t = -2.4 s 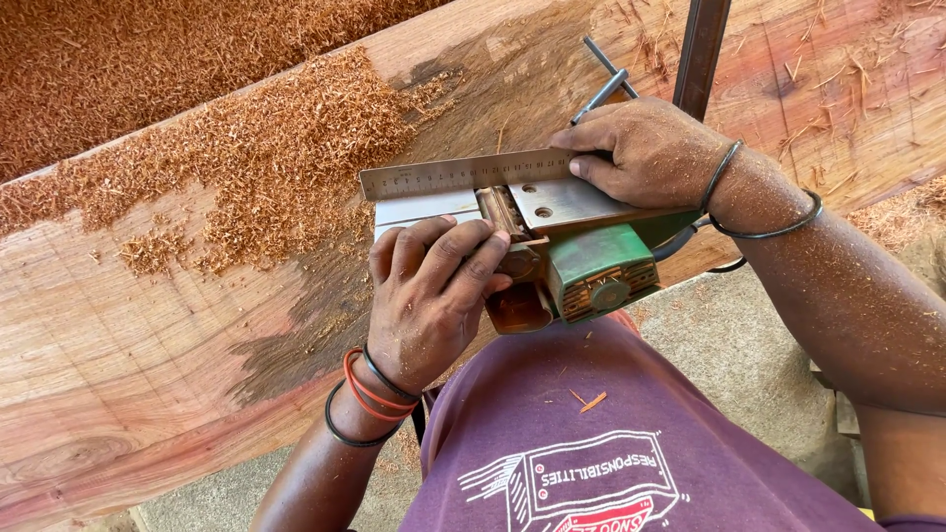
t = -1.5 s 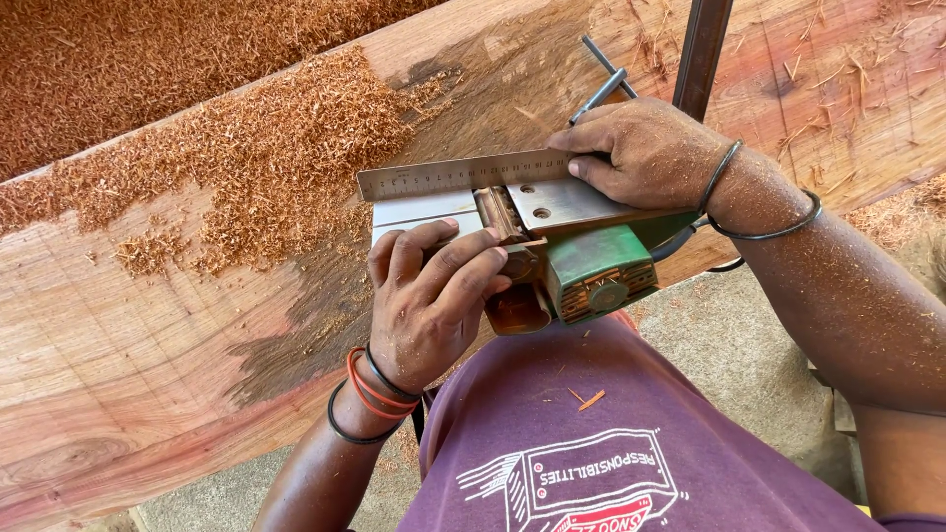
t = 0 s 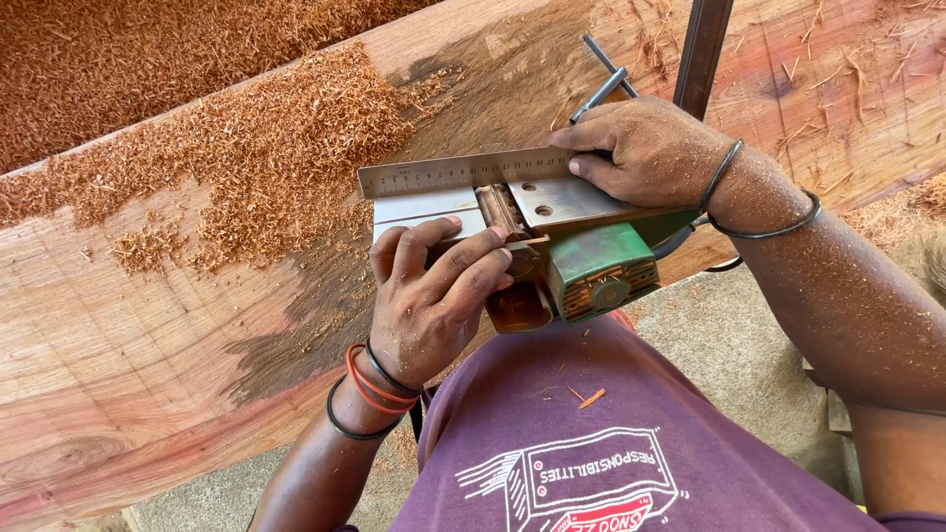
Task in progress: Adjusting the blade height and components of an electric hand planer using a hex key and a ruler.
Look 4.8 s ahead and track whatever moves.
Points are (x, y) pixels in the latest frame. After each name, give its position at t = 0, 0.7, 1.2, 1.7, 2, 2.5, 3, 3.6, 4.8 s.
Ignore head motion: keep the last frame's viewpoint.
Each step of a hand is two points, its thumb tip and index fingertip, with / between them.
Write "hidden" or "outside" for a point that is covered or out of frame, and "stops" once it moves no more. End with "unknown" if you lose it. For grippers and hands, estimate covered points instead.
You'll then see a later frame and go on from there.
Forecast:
steel try square with black handle: (525, 164) (524, 165) (524, 165) (525, 166) (525, 166) (524, 167) (523, 166) (531, 179) (535, 200)
right hand: (577, 168)/(554, 145) (577, 170)/(551, 147) (577, 170)/(554, 146) (577, 170)/(553, 148) (577, 171)/(552, 148) (578, 171)/(552, 146) (577, 171)/(554, 146) (598, 185)/(575, 155) (600, 205)/(575, 176)

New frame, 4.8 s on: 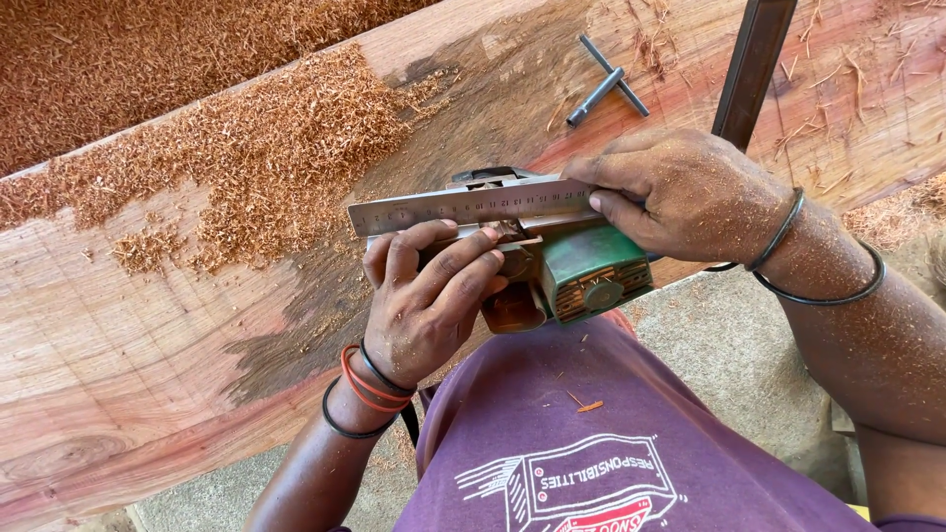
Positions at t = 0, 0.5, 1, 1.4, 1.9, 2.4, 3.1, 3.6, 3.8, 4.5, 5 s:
left hand: (497, 282)/(496, 256) (496, 281)/(496, 255) (497, 284)/(494, 256) (497, 283)/(492, 240) (496, 281)/(494, 238) stops

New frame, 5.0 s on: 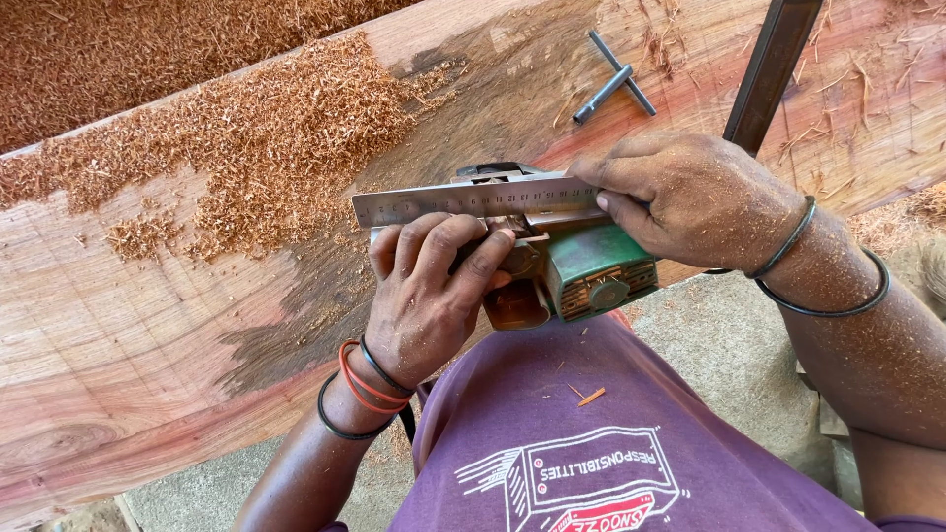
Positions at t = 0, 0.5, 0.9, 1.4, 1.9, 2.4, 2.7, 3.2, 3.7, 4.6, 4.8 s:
steel try square with black handle: (535, 195) (538, 197) (625, 81) (668, 12) outside stops
metal T-handle wrench: (616, 80) (616, 80) (616, 80) (616, 80) (576, 35) (456, 61) (452, 84) (445, 90) (439, 86) (457, 77) (470, 67)
left hand: (499, 276)/(510, 230) (503, 284)/(505, 225) (499, 296)/(524, 223) (489, 308)/(476, 231) (497, 309)/(515, 248) (486, 296)/(506, 256) (486, 297)/(504, 256) (483, 299)/(507, 253) (486, 299)/(504, 256) (496, 305)/(511, 263) (496, 306)/(512, 263)
right hand: (606, 205)/(582, 175) (610, 205)/(590, 176) (696, 132)/(689, 97) (675, 74)/(691, 66) (614, 93)/(633, 79) (576, 179)/(525, 165) (573, 183)/(520, 175) (537, 193)/(508, 185) (524, 174)/(517, 192) (540, 174)/(527, 186) (558, 171)/(539, 182)

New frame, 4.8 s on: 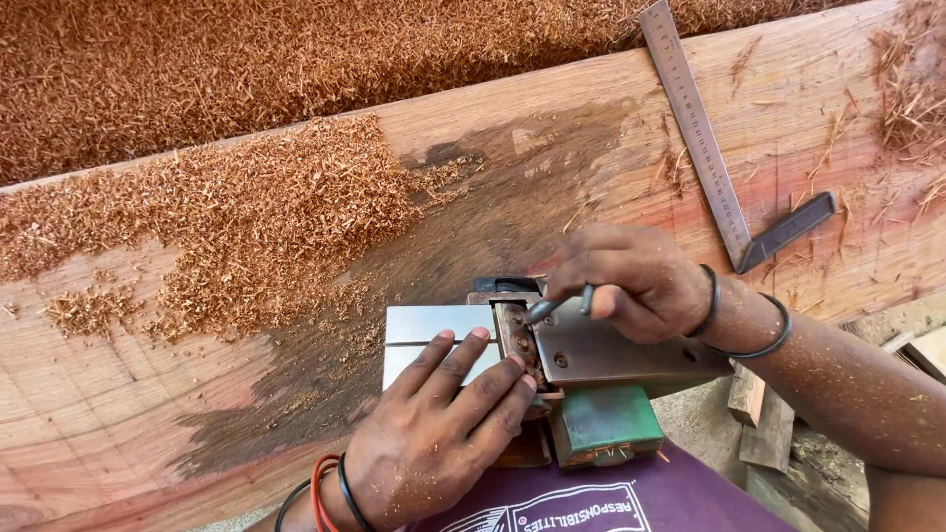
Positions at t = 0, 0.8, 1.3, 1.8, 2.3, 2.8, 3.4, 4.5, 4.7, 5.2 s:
metal T-handle wrench: (560, 299) (549, 322) (541, 321) (537, 325) (546, 322) (567, 356) (569, 355) (583, 385) (583, 371) (654, 244)
left hand: (505, 433)/(524, 387) (500, 433)/(525, 386) (498, 434)/(522, 384) (494, 431)/(519, 382) (503, 434)/(521, 384) (505, 432)/(517, 385) (503, 430)/(510, 385) (511, 431)/(518, 334) (511, 433)/(517, 335) (502, 431)/(545, 375)
right hand: (591, 319)/(556, 297) (596, 370)/(539, 332) (570, 338)/(531, 322) (548, 326)/(534, 318) (566, 326)/(550, 313) (601, 391)/(551, 353) (602, 404)/(541, 362) (601, 414)/(557, 357) (582, 388)/(570, 331) (647, 199)/(652, 189)

